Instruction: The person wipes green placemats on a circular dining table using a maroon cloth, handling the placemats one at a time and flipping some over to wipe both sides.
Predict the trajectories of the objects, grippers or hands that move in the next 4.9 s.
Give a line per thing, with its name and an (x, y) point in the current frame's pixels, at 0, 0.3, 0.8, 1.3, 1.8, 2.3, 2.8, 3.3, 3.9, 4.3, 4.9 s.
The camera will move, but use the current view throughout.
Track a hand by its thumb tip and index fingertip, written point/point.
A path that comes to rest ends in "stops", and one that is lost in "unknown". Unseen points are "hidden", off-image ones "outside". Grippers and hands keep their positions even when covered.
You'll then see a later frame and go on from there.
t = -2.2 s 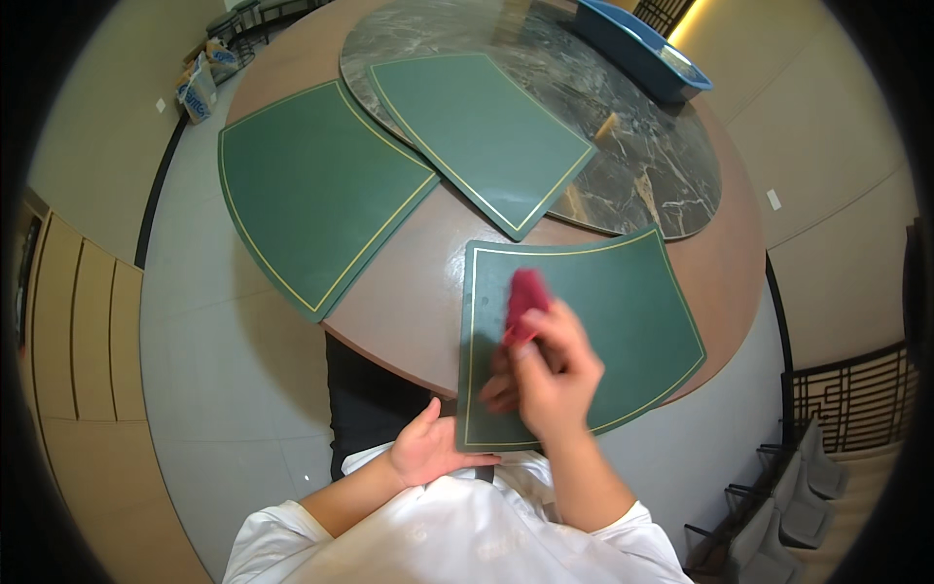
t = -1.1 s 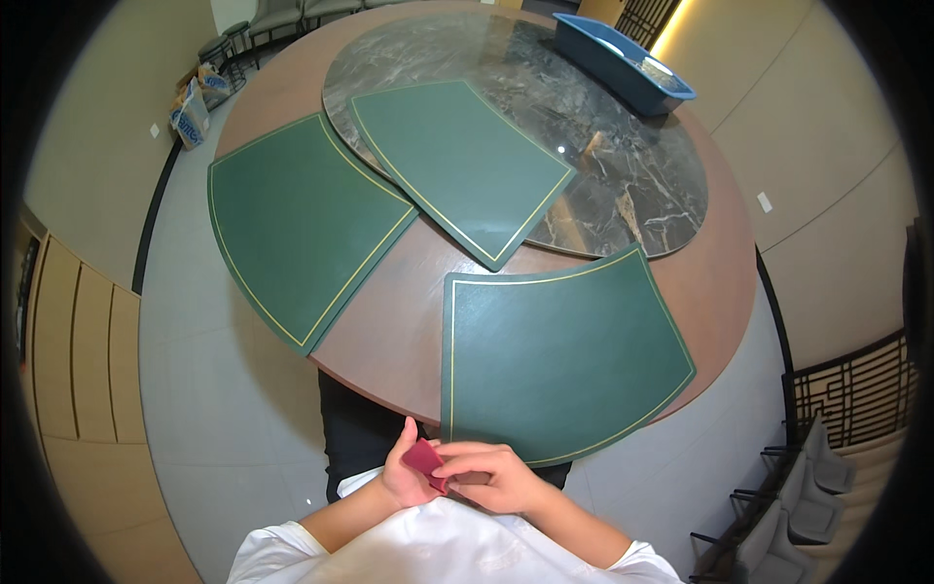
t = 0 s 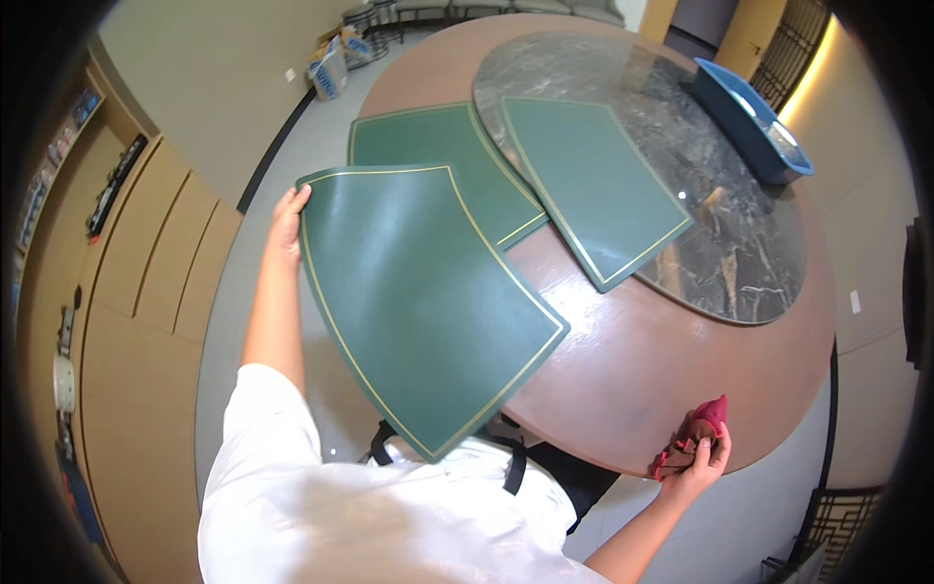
maroon cloth: (695, 434) (697, 441) (699, 438) (701, 437) (700, 435) (700, 435) (698, 437) (695, 435) (691, 431) (689, 427) (660, 470)
green placemat with gold border: (420, 296) (433, 294) (434, 227) (443, 201) (443, 199) (443, 201) (442, 201) (436, 202) (448, 200) stops
green placemat with gold border: (593, 181) (593, 181) (593, 181) (593, 181) (593, 181) (593, 181) (593, 181) (593, 181) (593, 181) (602, 168) (615, 357)
left hand: (306, 186)/(316, 183) (341, 298)/(360, 290) (357, 201)/(364, 196) (367, 179)/(361, 177) (360, 181)/(356, 176) (356, 180)/(354, 181) (372, 190)/(347, 189) (374, 196)/(361, 189) (544, 247)/(582, 223) (571, 204)/(573, 208) (567, 448)/(610, 407)

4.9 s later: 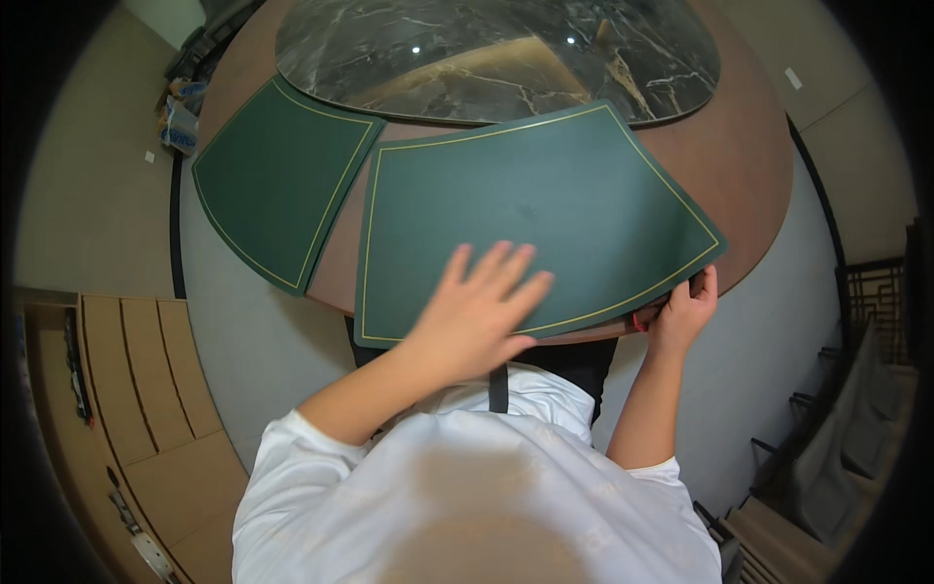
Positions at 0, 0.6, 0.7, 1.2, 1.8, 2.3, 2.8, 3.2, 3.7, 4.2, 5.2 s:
maroon cloth: (647, 315) (713, 294) (730, 305) (694, 243) (671, 221) (679, 256) (650, 174) (614, 144) (532, 183) (601, 156) (609, 153)
green placemat with gold border: (518, 222) (547, 234) (545, 233) (533, 246) stops
left hand: (523, 341)/(541, 278) (423, 336)/(458, 300) (453, 346)/(474, 304) (455, 364)/(458, 323) (434, 333)/(459, 314) (420, 340)/(449, 324) (455, 287)/(445, 232) (450, 282)/(443, 233) (430, 272)/(433, 234) (428, 283)/(428, 249) (428, 284)/(428, 254)
right hand: (679, 260)/(683, 254) (727, 284)/(738, 274) (754, 300)/(764, 293) (703, 235)/(712, 216) (665, 228)/(681, 209) (675, 272)/(691, 247) (652, 189)/(654, 166) (610, 166)/(613, 149) (545, 213)/(539, 198) (610, 174)/(612, 163) (613, 175)/(615, 169)

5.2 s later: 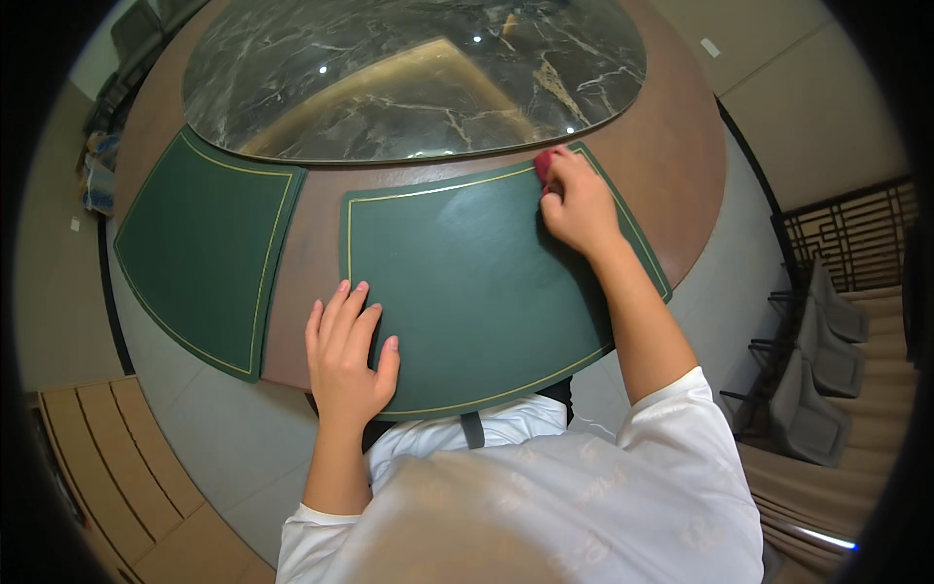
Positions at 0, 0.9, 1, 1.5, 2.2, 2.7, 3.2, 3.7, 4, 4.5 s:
maroon cloth: (547, 168) (559, 160) (554, 166) (548, 169) (558, 195) (548, 182) (550, 255) (436, 211) (492, 276) (432, 295)
left hand: (383, 341)/(376, 310) (379, 339)/(374, 314) (379, 340)/(374, 315) (377, 340)/(371, 317) (381, 339)/(375, 316) (377, 338)/(371, 313) (382, 346)/(375, 321) (373, 337)/(368, 315) (365, 340)/(363, 322) (361, 358)/(357, 346)
right hand: (554, 191)/(554, 184) (560, 178)/(567, 172) (561, 192)/(565, 181) (559, 193)/(557, 185) (568, 218)/(567, 215) (554, 200)/(553, 198) (556, 296)/(548, 274) (358, 235)/(337, 205) (410, 303)/(386, 270) (452, 349)/(423, 309)

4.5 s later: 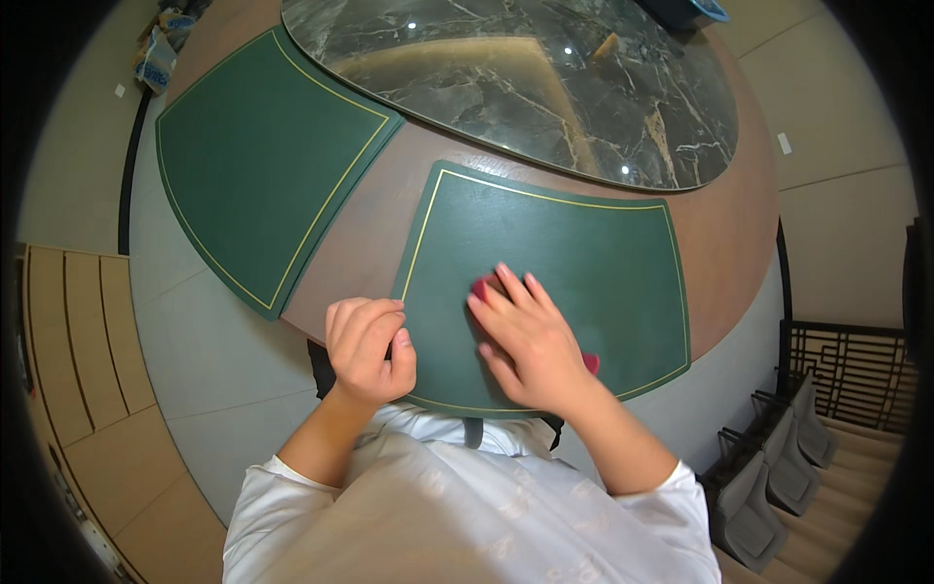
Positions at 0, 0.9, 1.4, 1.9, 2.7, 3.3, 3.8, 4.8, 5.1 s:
maroon cloth: (487, 291) (566, 311) (627, 200) (473, 236) (668, 201) (431, 274) (674, 270) (467, 296) (687, 323)
left hand: (397, 329)/(399, 317) (395, 324)/(398, 313) (398, 326)/(402, 317) (398, 313)/(398, 307) (394, 323)/(397, 316) (359, 326)/(341, 289) (386, 345)/(365, 294) (367, 379)/(326, 323) (369, 374)/(329, 321)
right hand: (488, 349)/(476, 301) (559, 350)/(564, 304) (613, 237)/(618, 197) (385, 244)/(387, 203) (656, 214)/(664, 191) (355, 296)/(343, 257) (670, 288)/(678, 260) (458, 355)/(461, 316) (679, 332)/(691, 315)

